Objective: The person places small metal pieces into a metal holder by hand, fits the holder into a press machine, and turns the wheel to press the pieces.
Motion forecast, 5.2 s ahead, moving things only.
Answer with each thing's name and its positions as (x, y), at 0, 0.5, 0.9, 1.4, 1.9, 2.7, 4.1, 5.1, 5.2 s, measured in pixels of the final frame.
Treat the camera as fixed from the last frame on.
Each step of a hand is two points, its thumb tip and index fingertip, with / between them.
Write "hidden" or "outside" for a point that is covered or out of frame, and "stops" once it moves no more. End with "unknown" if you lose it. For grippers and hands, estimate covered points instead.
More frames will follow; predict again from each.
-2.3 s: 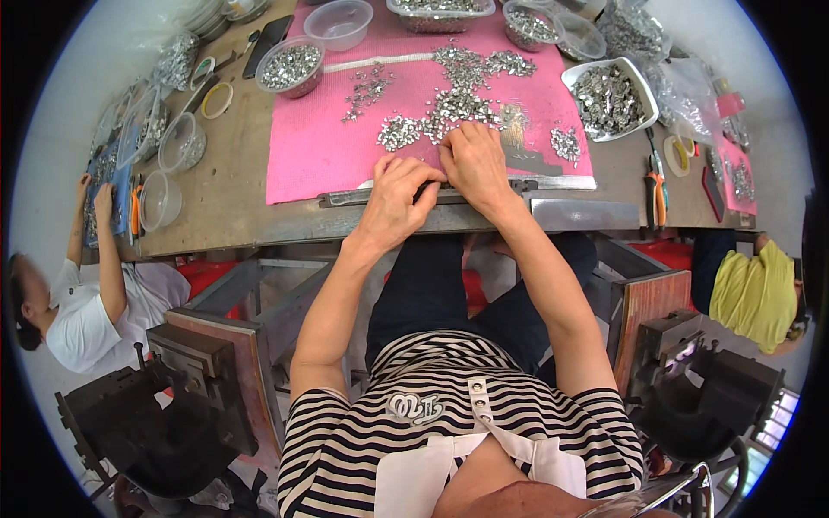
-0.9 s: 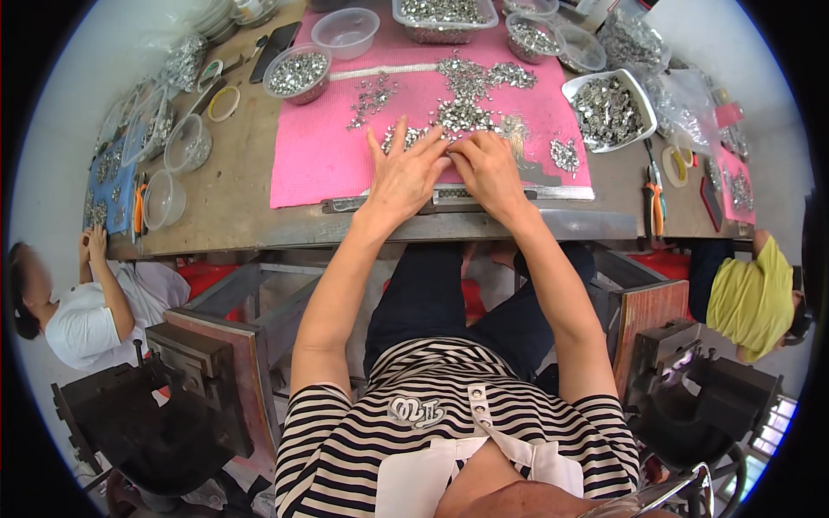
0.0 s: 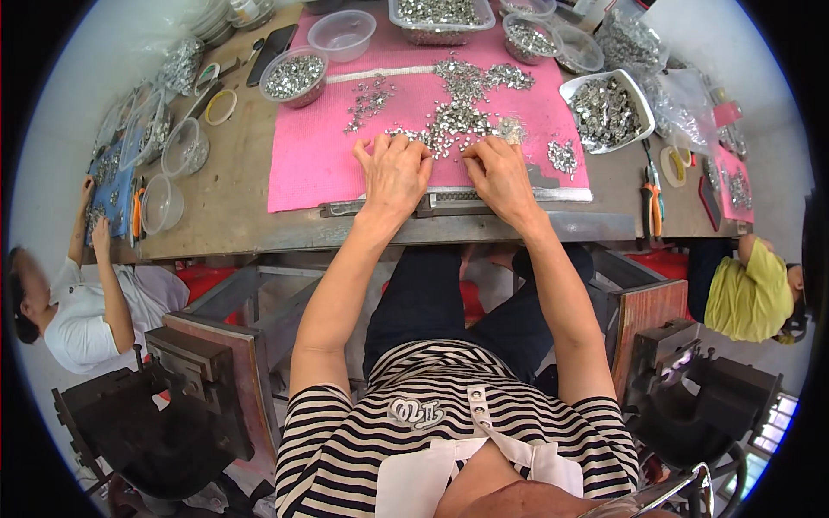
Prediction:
left hand: (427, 159)/(422, 153) (451, 196)/(450, 190) (453, 200)/(452, 193) (420, 159)/(420, 155) (429, 155)/(428, 151) (416, 153)/(415, 150) (420, 157)/(416, 154) (466, 200)/(465, 194) (467, 199)/(465, 194)
right hand: (467, 160)/(467, 156) (458, 161)/(457, 156) (459, 165)/(460, 161) (469, 201)/(470, 195) (453, 157)/(449, 151) (457, 157)/(460, 154) (454, 155)/(452, 151) (484, 197)/(487, 191) (483, 199)/(486, 192)

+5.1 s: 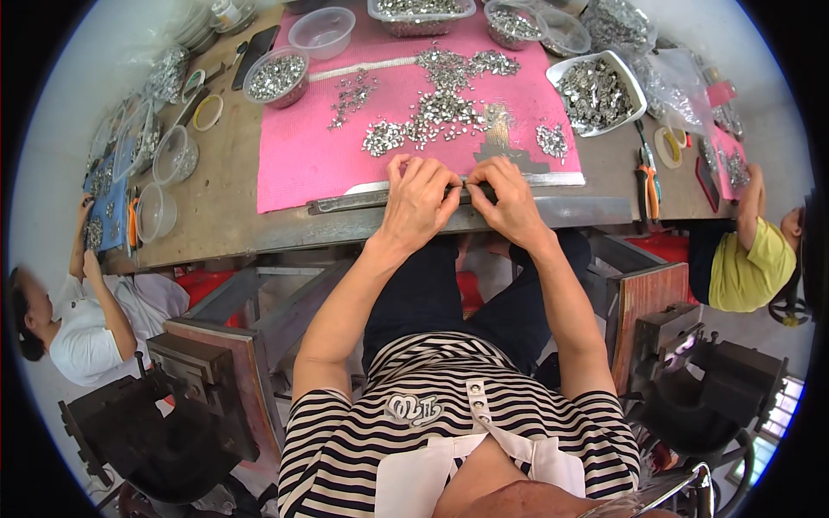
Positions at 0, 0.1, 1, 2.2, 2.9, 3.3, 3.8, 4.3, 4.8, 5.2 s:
left hand: (454, 190)/(453, 184) (455, 189)/(453, 184) (417, 182)/(416, 160) (393, 161)/(389, 157) (396, 177)/(393, 171) (398, 178)/(395, 172) (416, 183)/(415, 176) (416, 202)/(408, 181) (415, 217)/(406, 200) (415, 201)/(404, 173)
right hand: (473, 186)/(475, 180) (473, 188)/(474, 181) (481, 185)/(487, 171) (426, 154)/(424, 150) (426, 155)/(426, 150) (441, 156)/(439, 150) (479, 187)/(480, 182) (507, 194)/(508, 179) (500, 210)/(511, 195) (505, 194)/(509, 172)

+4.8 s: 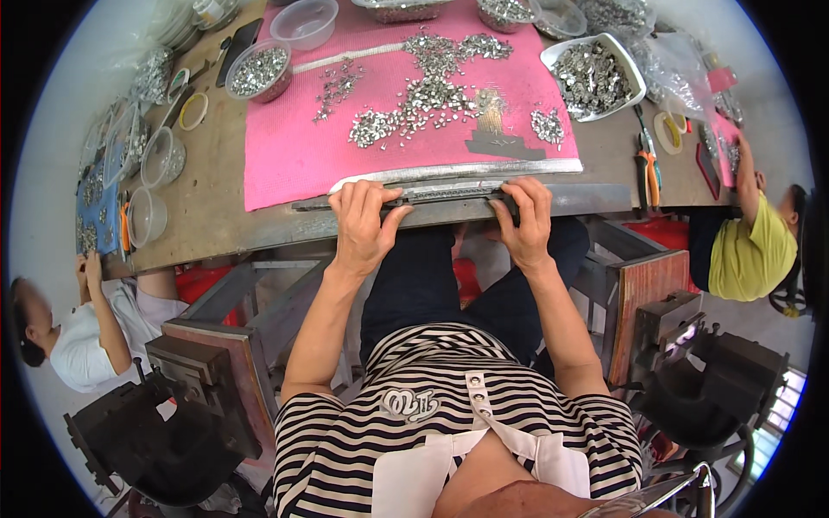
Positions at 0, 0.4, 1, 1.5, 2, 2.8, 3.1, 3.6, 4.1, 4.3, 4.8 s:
left hand: (407, 209)/(397, 192) (406, 193)/(394, 164) (441, 184)/(436, 149) (417, 140)/(417, 133) (421, 140)/(415, 134) (411, 181)/(407, 176) (409, 182)/(410, 173) (426, 175)/(416, 161) (417, 170)/(413, 162) (419, 169)/(414, 162) (426, 174)/(414, 162)
right hand: (495, 199)/(506, 184) (500, 183)/(504, 161) (464, 169)/(447, 146) (464, 146)/(463, 141) (454, 158)/(460, 151) (454, 156)/(457, 149) (431, 179)/(434, 173) (448, 145)/(451, 139) (437, 177)/(442, 172) (437, 173)/(438, 167) (445, 155)/(448, 149)

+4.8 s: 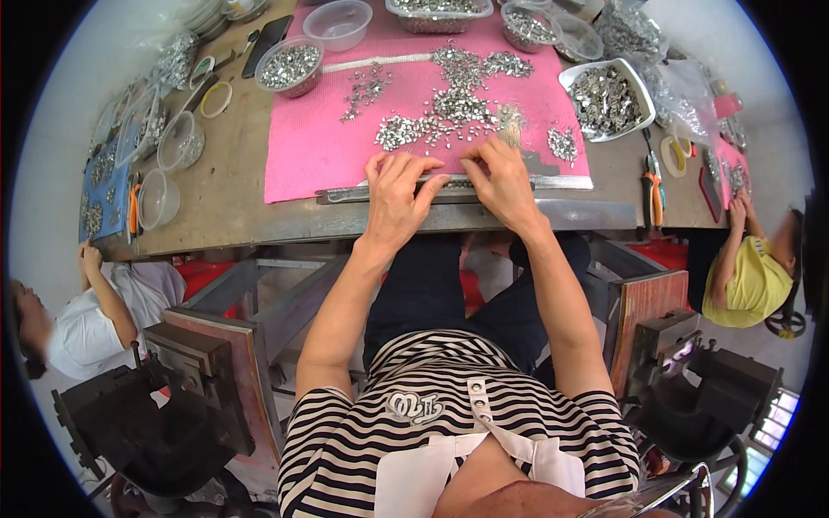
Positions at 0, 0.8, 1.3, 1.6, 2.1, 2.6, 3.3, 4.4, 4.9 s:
left hand: (447, 180)/(436, 168) (446, 184)/(443, 177) (446, 188)/(444, 178) (451, 183)/(445, 173) (460, 188)/(458, 179) (452, 181)/(453, 175) (460, 180)/(455, 177) (448, 163)/(450, 151) (449, 141)/(447, 137)
right hand: (465, 164)/(468, 158) (451, 146)/(453, 142) (465, 181)/(466, 177) (469, 179)/(470, 176) (470, 139)/(469, 133) (477, 159)/(476, 153) (482, 160)/(485, 154) (489, 169)/(492, 165) (467, 186)/(471, 181)

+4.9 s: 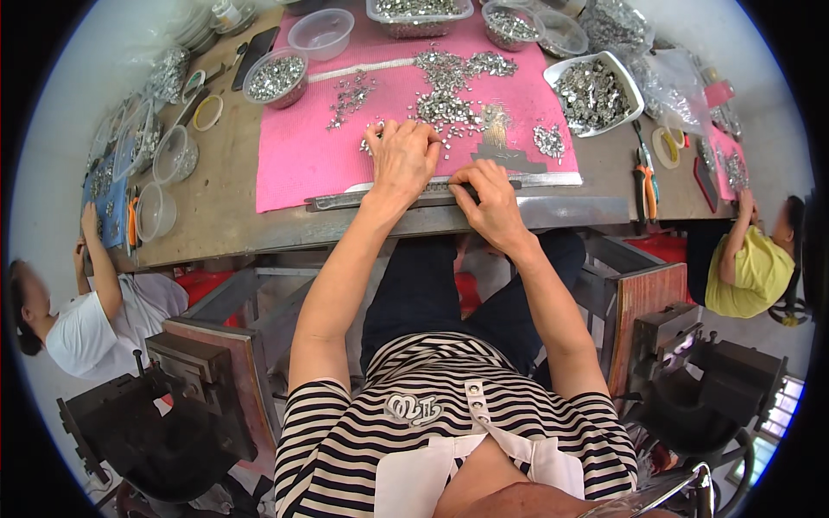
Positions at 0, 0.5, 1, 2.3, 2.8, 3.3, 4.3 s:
left hand: (433, 144)/(431, 140) (434, 144)/(432, 138) (440, 167)/(438, 162) (440, 142)/(436, 136) (442, 150)/(441, 145) (457, 189)/(456, 181) (472, 187)/(468, 180)
right hand: (453, 188)/(456, 182) (448, 156)/(451, 150) (471, 182)/(468, 167) (457, 138)/(460, 132) (472, 174)/(476, 171) (472, 186)/(473, 180) (469, 132)/(471, 128)

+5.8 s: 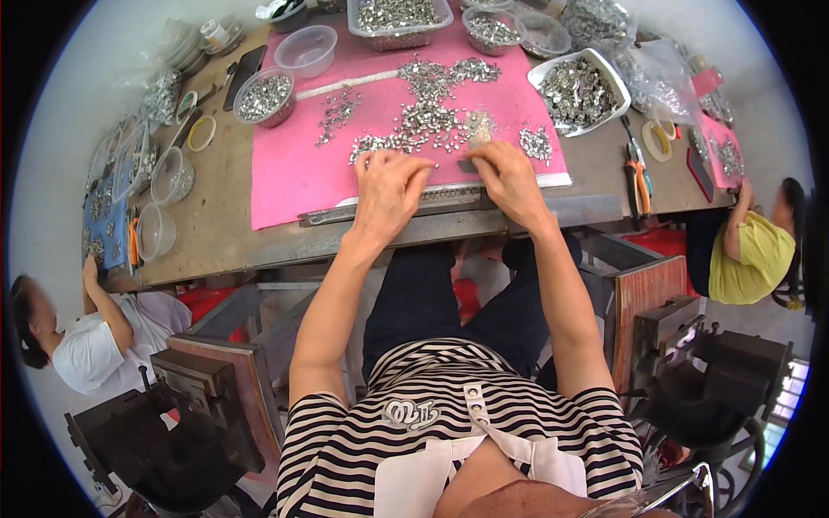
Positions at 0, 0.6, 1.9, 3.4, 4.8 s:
left hand: (430, 176)/(433, 165) (435, 160)/(430, 157) (325, 231)/(311, 208) (424, 108)/(425, 100) (436, 165)/(432, 160)
right hand: (475, 160)/(467, 153) (465, 165)/(469, 161) (495, 174)/(498, 174) (462, 83)/(465, 80) (477, 206)/(480, 200)

